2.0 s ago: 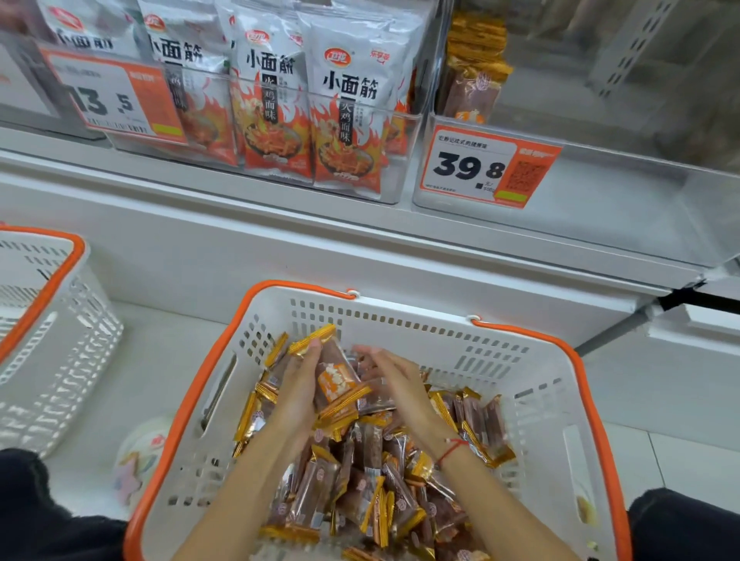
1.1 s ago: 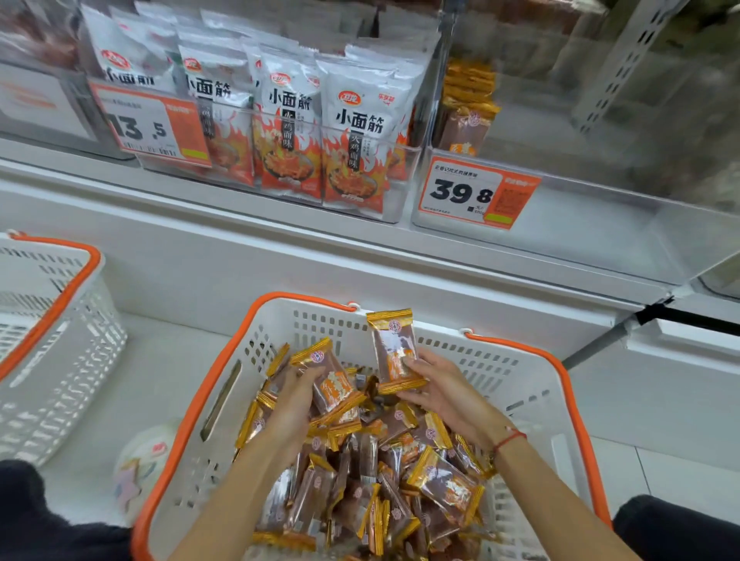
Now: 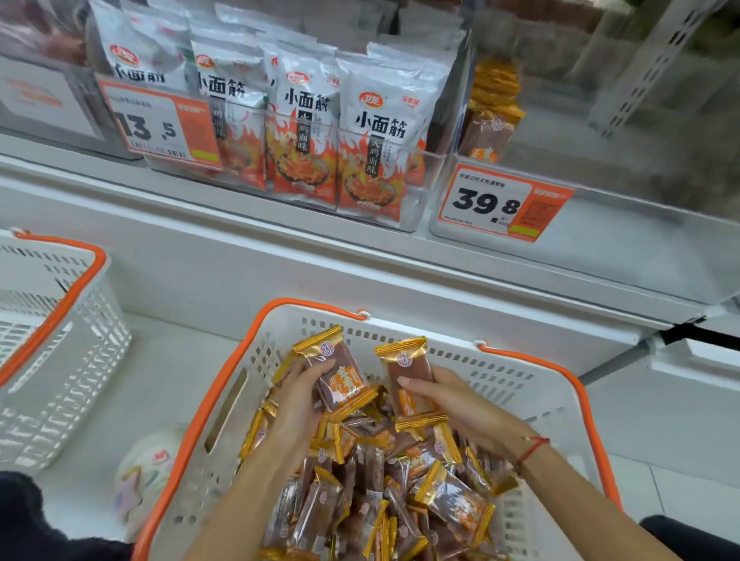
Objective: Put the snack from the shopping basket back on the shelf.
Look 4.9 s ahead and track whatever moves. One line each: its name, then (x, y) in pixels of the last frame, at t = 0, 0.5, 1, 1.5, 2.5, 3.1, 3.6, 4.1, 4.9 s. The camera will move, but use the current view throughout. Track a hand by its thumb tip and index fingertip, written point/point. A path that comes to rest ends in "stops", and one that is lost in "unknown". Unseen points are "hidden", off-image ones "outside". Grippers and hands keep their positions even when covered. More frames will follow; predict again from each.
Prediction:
brown and gold snack packets: (336, 374) (498, 250) (605, 67) (508, 144) (484, 148) (482, 145) (481, 144) (484, 140) (494, 137)
left hand: (334, 363)/(336, 359) (454, 193)/(523, 203) (605, 93)/(588, 38) (505, 96)/outside (496, 191)/(472, 56) (497, 188)/(468, 63) (492, 189)/(469, 60) (496, 184)/(478, 45) (494, 182)/(472, 47)
right hand: (396, 380)/(386, 370) (495, 220)/(495, 174) (610, 73)/(596, 21) (499, 169)/(501, 130) (483, 181)/(480, 175) (480, 182)/(484, 95) (488, 168)/(499, 123) (487, 170)/(519, 106) (478, 151)/(515, 140)

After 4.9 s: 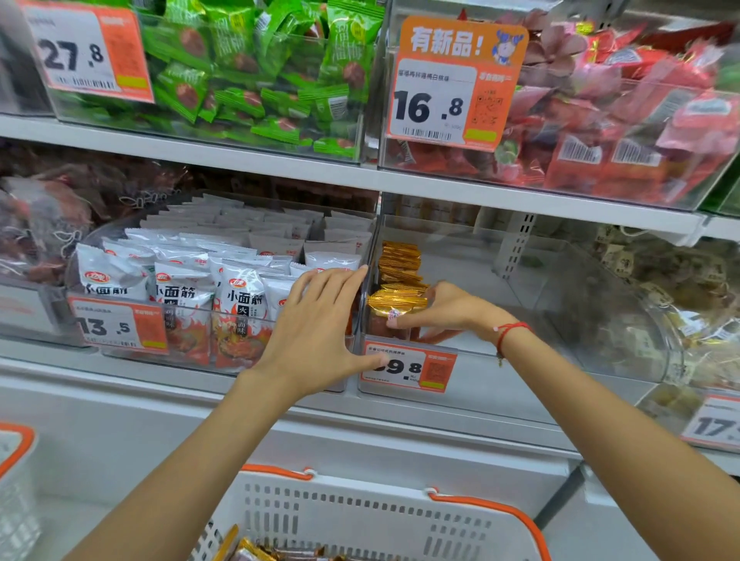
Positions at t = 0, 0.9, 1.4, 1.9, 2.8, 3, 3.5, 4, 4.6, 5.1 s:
brown and gold snack packets: hidden hidden hidden outside outside outside (362, 486) (421, 304) (399, 318) (392, 328)
left hand: (394, 353)/(364, 260) (239, 463)/(230, 425) outside/(169, 537) outside outside outside (349, 490)/(353, 464) (386, 355)/(350, 285) (383, 350)/(354, 300) (377, 357)/(350, 294)
right hand: (386, 321)/(416, 308) (390, 414)/(379, 407) outside outside outside outside (364, 475)/(378, 424) (420, 303)/(430, 276) (396, 308)/(390, 295) (393, 332)/(394, 306)

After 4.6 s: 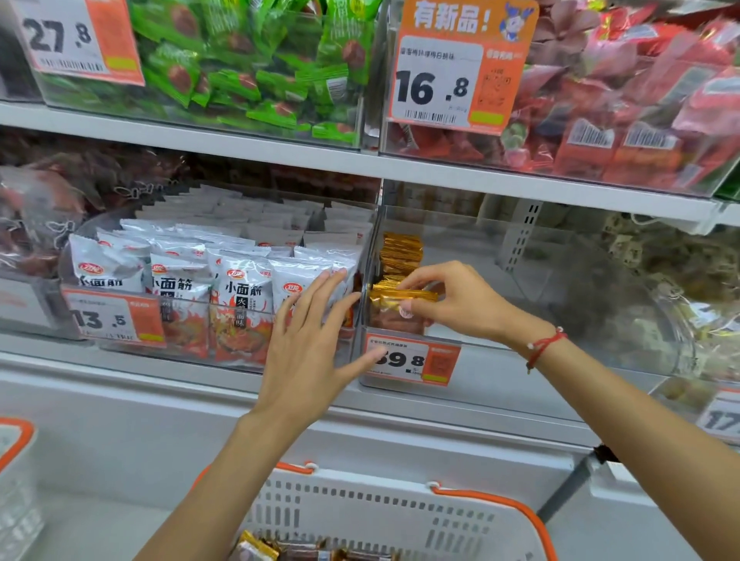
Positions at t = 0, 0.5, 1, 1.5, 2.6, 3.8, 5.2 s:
brown and gold snack packets: hidden hidden hidden outside outside outside (453, 272)
left hand: (385, 343)/(355, 292) (378, 350)/(350, 286) outside/(157, 550) outside/(176, 522) outside (299, 532)/(272, 505) (417, 299)/(385, 241)
right hand: (398, 300)/(392, 287) (394, 324)/(396, 298) outside outside outside/(390, 543) (369, 557)/(363, 549) (447, 286)/(448, 278)

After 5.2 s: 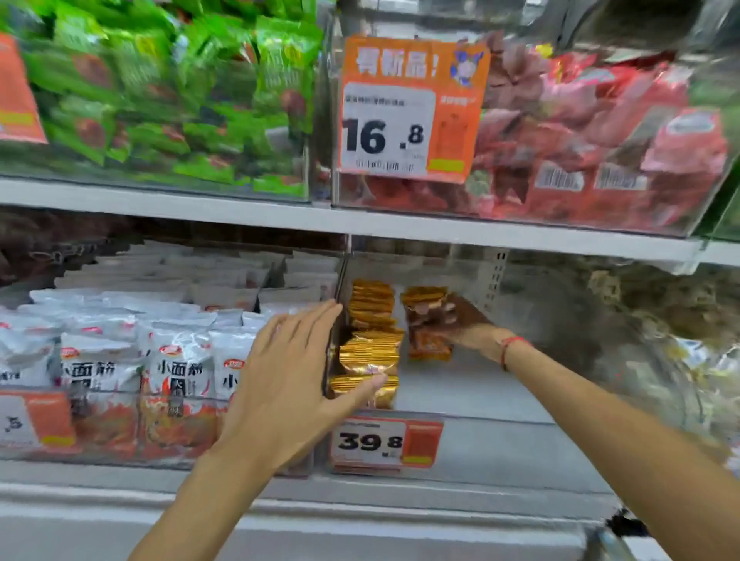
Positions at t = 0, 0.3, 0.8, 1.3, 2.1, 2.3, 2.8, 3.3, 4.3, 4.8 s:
brown and gold snack packets: (428, 323) (420, 319) (412, 314) stops
brown and gold snack packets: hidden hidden hidden hidden outside outside outside outside outside (383, 495)
left hand: (387, 372)/(349, 300) (389, 376)/(346, 315) (389, 379)/(343, 308) (336, 538)/(335, 507) outside outside outside outside outside (325, 455)/(342, 394)
right hand: (423, 336)/(424, 327) (414, 322)/(437, 313) (414, 331)/(434, 302) outside outside outside outside outside outside (362, 487)/(367, 415)

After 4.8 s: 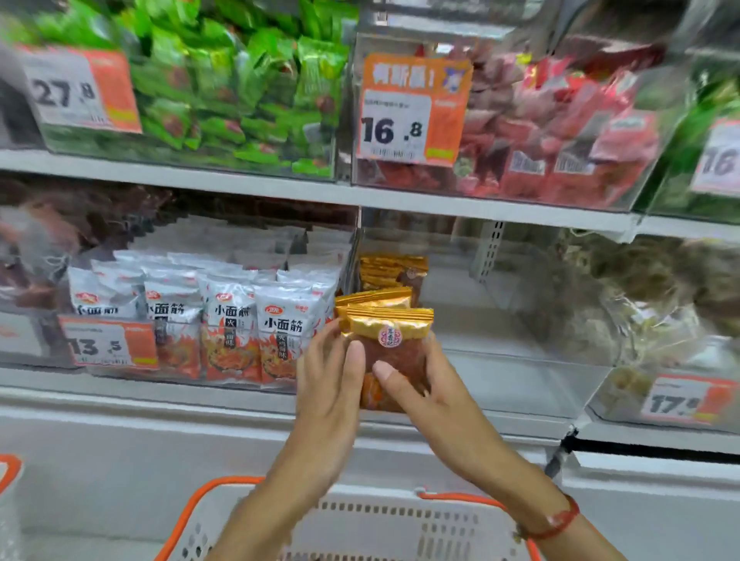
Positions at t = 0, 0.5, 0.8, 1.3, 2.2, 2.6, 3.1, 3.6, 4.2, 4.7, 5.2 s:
brown and gold snack packets: (387, 356) (448, 289) (418, 291) (414, 295) stops
brown and gold snack packets: hidden hidden hidden hidden hidden hidden outside outside (337, 514) (331, 528) outside
left hand: (352, 334)/(361, 304) (399, 350)/(349, 259) (398, 352)/(353, 271) (397, 350)/(351, 272) (397, 351)/(350, 270) (342, 389)/(344, 383) outside/(165, 556) outside/(177, 554) (327, 522)/(314, 507) (315, 522)/(337, 505) (303, 545)/(302, 529)
right hand: (373, 369)/(376, 327) (433, 287)/(442, 279) (405, 297)/(419, 286) (413, 301)/(423, 296) (419, 301)/(438, 273) (429, 423)/(416, 406) outside outside (363, 503)/(357, 489) (332, 548)/(348, 494) outside

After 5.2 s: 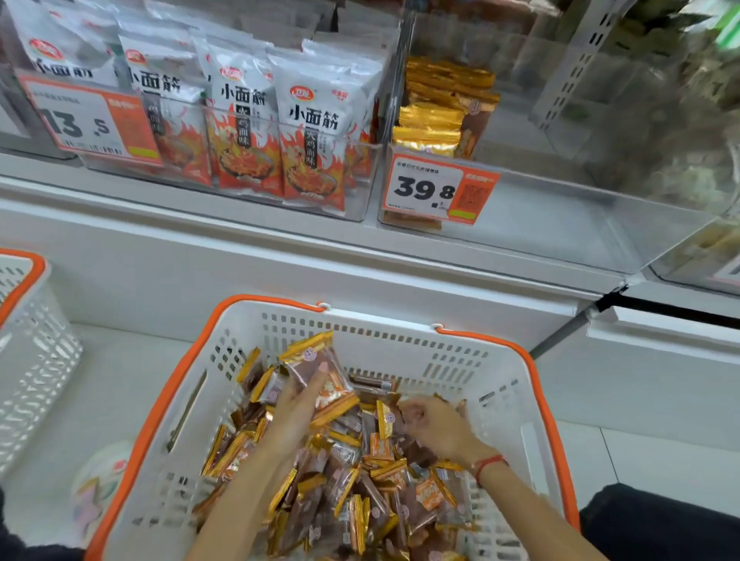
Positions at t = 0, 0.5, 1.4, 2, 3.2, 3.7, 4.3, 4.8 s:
brown and gold snack packets: (320, 378) (321, 388) (315, 345) (311, 353) (269, 368) (348, 344) (348, 325) (404, 313)
left hand: (327, 361)/(325, 349) (326, 382)/(330, 381) (306, 330)/(331, 331) (297, 347)/(321, 353) (256, 356)/(276, 349) (339, 330)/(357, 332) (347, 300)/(369, 310) (388, 277)/(419, 288)
right hand: (402, 424)/(395, 415) (428, 453)/(426, 433) (355, 357)/(339, 335) (355, 357)/(360, 345) (341, 458)/(353, 470) (393, 315)/(384, 293) (430, 315)/(409, 287) (405, 287)/(408, 234)

